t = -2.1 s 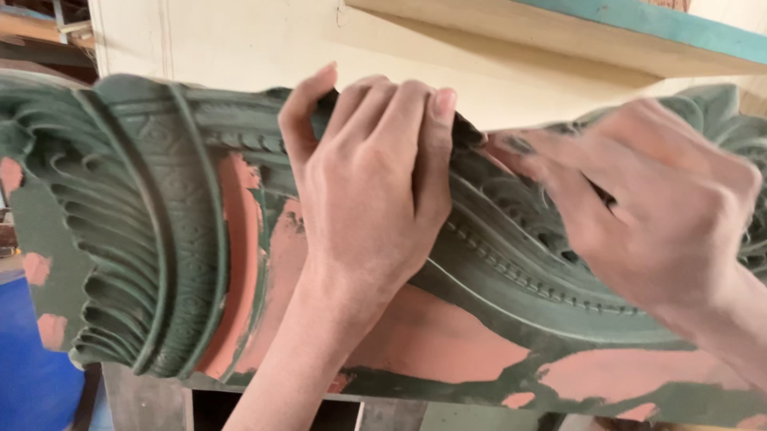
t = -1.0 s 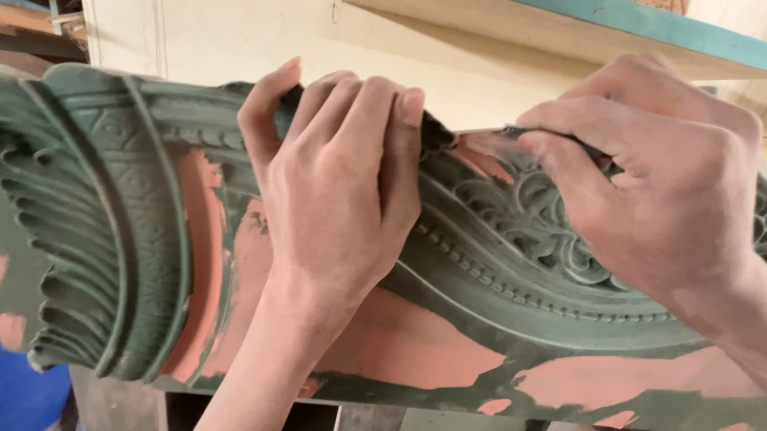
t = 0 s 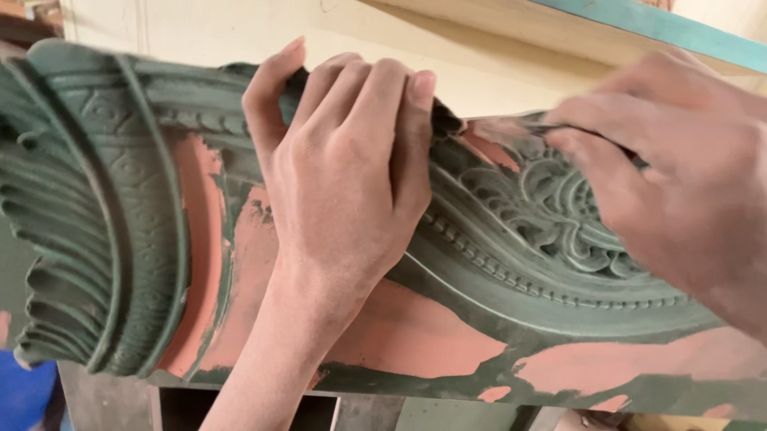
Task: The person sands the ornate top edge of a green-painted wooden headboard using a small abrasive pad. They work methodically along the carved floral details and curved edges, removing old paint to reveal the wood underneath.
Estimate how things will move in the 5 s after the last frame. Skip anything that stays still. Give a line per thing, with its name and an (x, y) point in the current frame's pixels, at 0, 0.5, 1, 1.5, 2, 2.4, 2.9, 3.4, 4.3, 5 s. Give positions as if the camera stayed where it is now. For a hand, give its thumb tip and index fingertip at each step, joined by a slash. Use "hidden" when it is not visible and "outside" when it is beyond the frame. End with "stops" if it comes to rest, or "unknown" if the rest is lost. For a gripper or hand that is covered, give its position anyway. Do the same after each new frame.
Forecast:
small folded gray sandpaper: (578, 133) (521, 97) (627, 112) (545, 123) (571, 138) (569, 139) (543, 133) (497, 165) (515, 173) (508, 163)
left hand: (414, 82)/(406, 110) (411, 84)/(403, 119) (403, 85)/(401, 113) (400, 91)/(395, 117) (396, 88)/(387, 114) (378, 83)/(371, 117) (386, 95)/(385, 128) (401, 91)/(397, 114) (413, 96)/(408, 114) (423, 78)/(413, 106)
right hand: (558, 128)/(553, 108) (539, 115)/(538, 103) (585, 108)/(589, 92) (560, 134)/(556, 126) (557, 126)/(552, 113) (531, 127)/(525, 114) (518, 139)/(511, 127) (513, 164)/(501, 138) (531, 173)/(526, 157) (505, 143)/(505, 134)

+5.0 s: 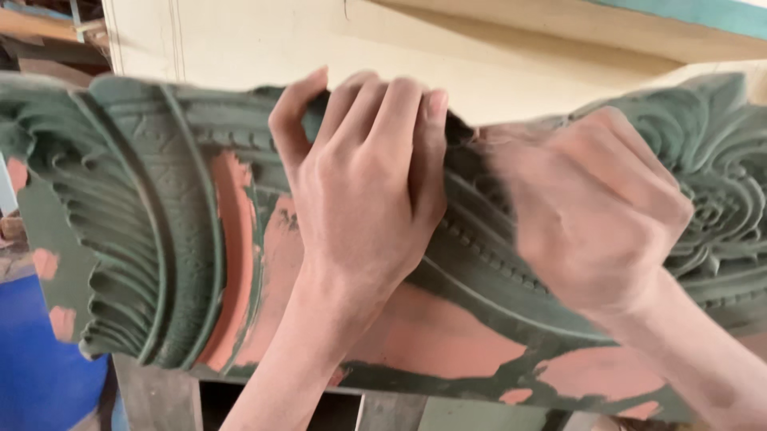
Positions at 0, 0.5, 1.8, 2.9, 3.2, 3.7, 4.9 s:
small folded gray sandpaper: (513, 174) (508, 167) hidden hidden hidden hidden (531, 91)
left hand: (430, 96)/(421, 121) (435, 95)/(422, 123) (515, 159)/(535, 153) (552, 154)/(556, 158) (542, 150)/(545, 149) (527, 125)/(536, 122) (514, 131)/(514, 120)
right hand: (510, 155)/(509, 148) (529, 171)/(524, 163) (668, 129)/(663, 110) (647, 145)/(655, 121) (655, 139)/(656, 124) (664, 135)/(661, 119) (655, 142)/(648, 128)

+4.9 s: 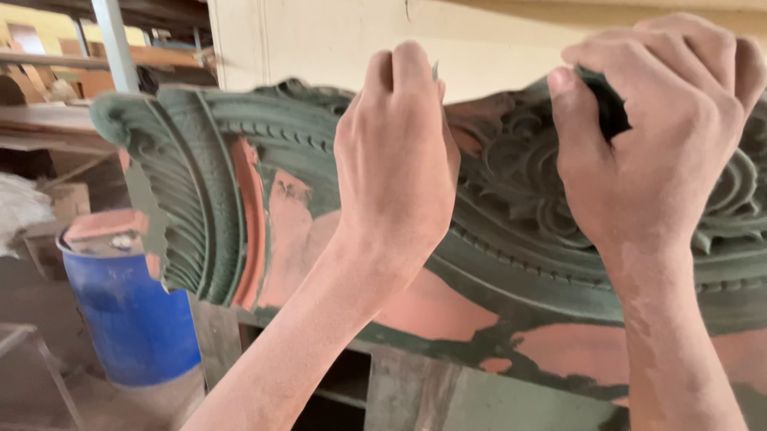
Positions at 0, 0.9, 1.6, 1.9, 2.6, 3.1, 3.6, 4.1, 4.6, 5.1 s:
small folded gray sandpaper: (435, 72) hidden hidden (438, 164) (482, 252) (481, 251) (444, 181) (423, 193) (440, 218) (467, 169)
left hand: (427, 108)/(422, 98) (411, 154)/(423, 131) (423, 156)/(437, 133) (424, 176)/(422, 169) (463, 246)/(460, 236) (475, 281)/(480, 258) (431, 212)/(449, 206) (407, 227)/(422, 216) (409, 240)/(423, 230) (401, 194)/(406, 175)
right hand: (597, 113)/(585, 99) (595, 117)/(591, 101) (595, 116)/(589, 92) (589, 103)/(582, 85) (482, 290)/(499, 228) (505, 246)/(499, 226) (455, 196)/(453, 169) (436, 203)/(432, 194) (453, 222)/(446, 212) (469, 181)/(471, 170)

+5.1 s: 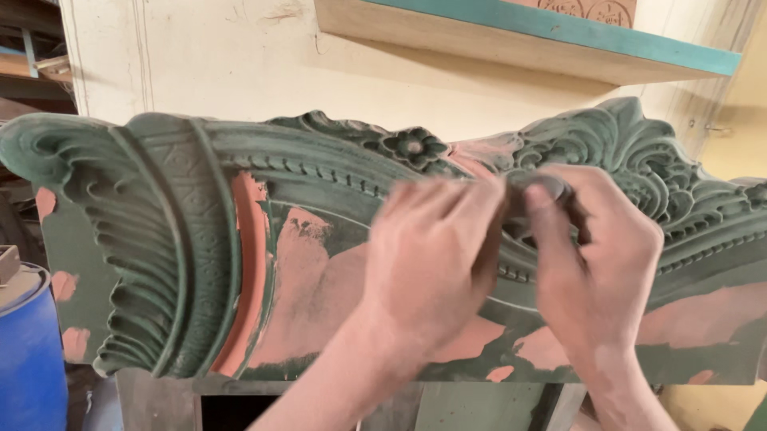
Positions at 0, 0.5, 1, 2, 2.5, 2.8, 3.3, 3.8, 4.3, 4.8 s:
small folded gray sandpaper: (536, 189) (508, 182) (481, 178) (468, 170) (494, 188) (489, 184) (465, 170) (497, 187) (560, 205) (482, 177)
left hand: (488, 216)/(496, 198) (422, 113)/(402, 136) (414, 119)/(399, 137) (414, 119)/(395, 140) (425, 123)/(405, 143) (426, 127)/(404, 147) (430, 118)/(410, 139) (433, 119)/(410, 141) (428, 117)/(405, 137) (419, 117)/(400, 135)
right hand: (540, 199)/(539, 190) (491, 176)/(503, 161) (487, 176)/(475, 149) (473, 165)/(462, 153) (500, 182)/(492, 164) (497, 168)/(489, 154) (482, 158)/(474, 151) (502, 175)/(496, 164) (532, 196)/(536, 189) (490, 170)/(463, 147)

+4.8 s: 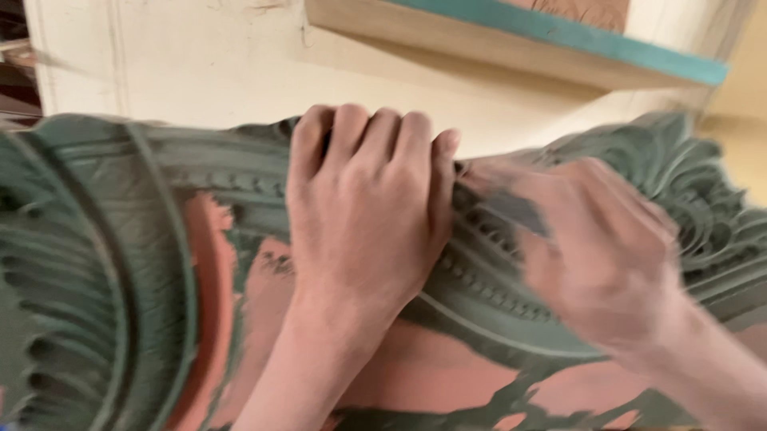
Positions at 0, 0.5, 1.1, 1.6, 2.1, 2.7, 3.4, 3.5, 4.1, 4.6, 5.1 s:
small folded gray sandpaper: (515, 210) (479, 202) (519, 206) (495, 205) (485, 195) (482, 195) (523, 209) (495, 196) (603, 183) (525, 212) (555, 188)
left hand: (442, 133)/(413, 153) (449, 134)/(417, 153) (453, 132)/(418, 152) (453, 138)/(429, 159) (461, 136)/(439, 159) (467, 137)/(440, 159) (447, 139)/(425, 157) (448, 139)/(425, 157) (446, 121)/(428, 152) (461, 121)/(436, 148) (471, 129)/(453, 142)
right hand: (524, 199)/(495, 172) (526, 178)/(503, 185) (559, 208)/(542, 195) (507, 179)/(504, 190) (511, 181)/(512, 184) (502, 184)/(510, 193) (529, 208)/(520, 188) (506, 192)/(488, 174) (585, 167)/(581, 163) (526, 190)/(523, 183) (539, 169)/(547, 164)

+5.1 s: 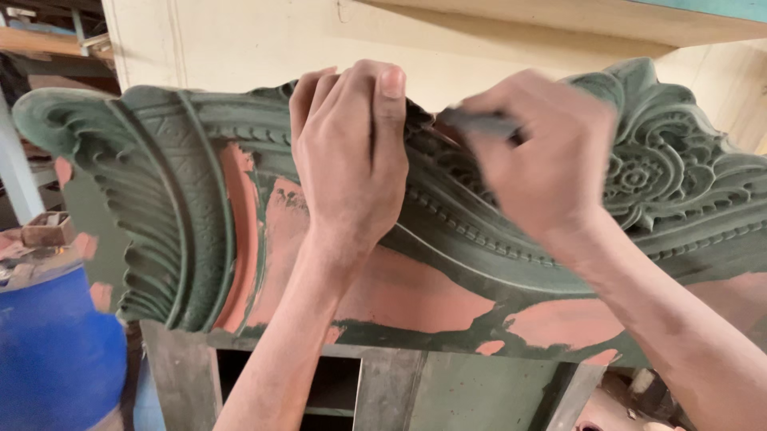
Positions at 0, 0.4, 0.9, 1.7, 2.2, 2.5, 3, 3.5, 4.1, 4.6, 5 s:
small folded gray sandpaper: (482, 125) (494, 128) (454, 123) (407, 117) hidden hidden hidden hidden hidden hidden hidden
left hand: (395, 77)/(400, 91) (483, 142)/(477, 112) (500, 113)/(486, 99) (476, 160)/(477, 155) (469, 154)/(480, 148) (456, 143)/(468, 137) (478, 153)/(489, 150) (434, 147)/(463, 134) (441, 133)/(453, 127) (461, 135)/(466, 133) (464, 136)/(470, 135)
right hand: (472, 110)/(470, 104) (480, 115)/(476, 151) (658, 10)/(641, 14) (569, 64)/(573, 87) (570, 72)/(564, 81) (570, 81)/(566, 92) (577, 83)/(571, 94) (565, 86)/(563, 102) (552, 96)/(557, 105) (553, 105)/(561, 118) (559, 99)/(563, 114)

